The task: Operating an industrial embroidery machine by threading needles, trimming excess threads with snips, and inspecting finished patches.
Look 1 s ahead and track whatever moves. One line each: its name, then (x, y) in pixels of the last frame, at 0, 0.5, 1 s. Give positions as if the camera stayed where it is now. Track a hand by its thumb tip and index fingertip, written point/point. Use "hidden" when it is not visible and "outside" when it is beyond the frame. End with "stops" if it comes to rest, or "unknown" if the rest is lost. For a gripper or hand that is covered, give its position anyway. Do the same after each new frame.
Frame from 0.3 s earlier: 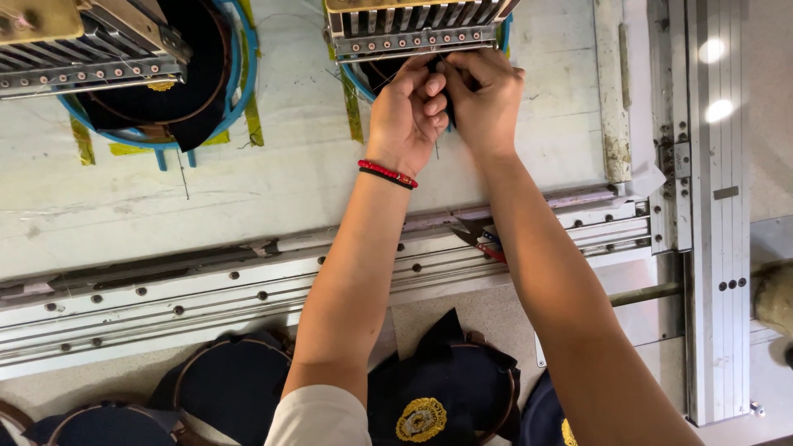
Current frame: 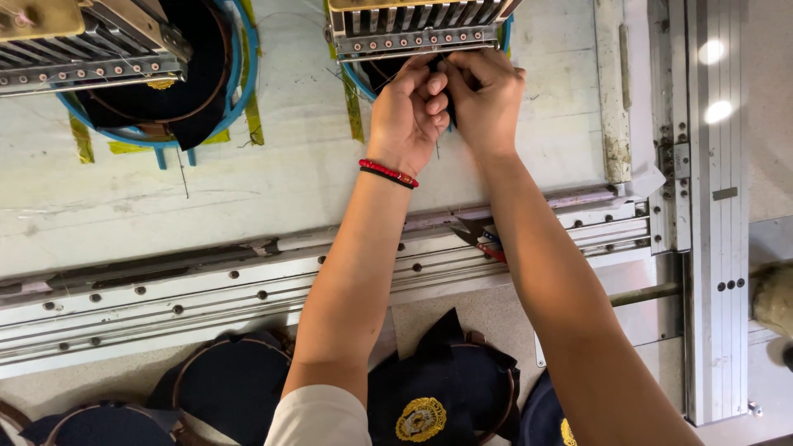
left hand: (427, 72)/(431, 57) (429, 70)/(436, 52) (436, 52)/(436, 64)

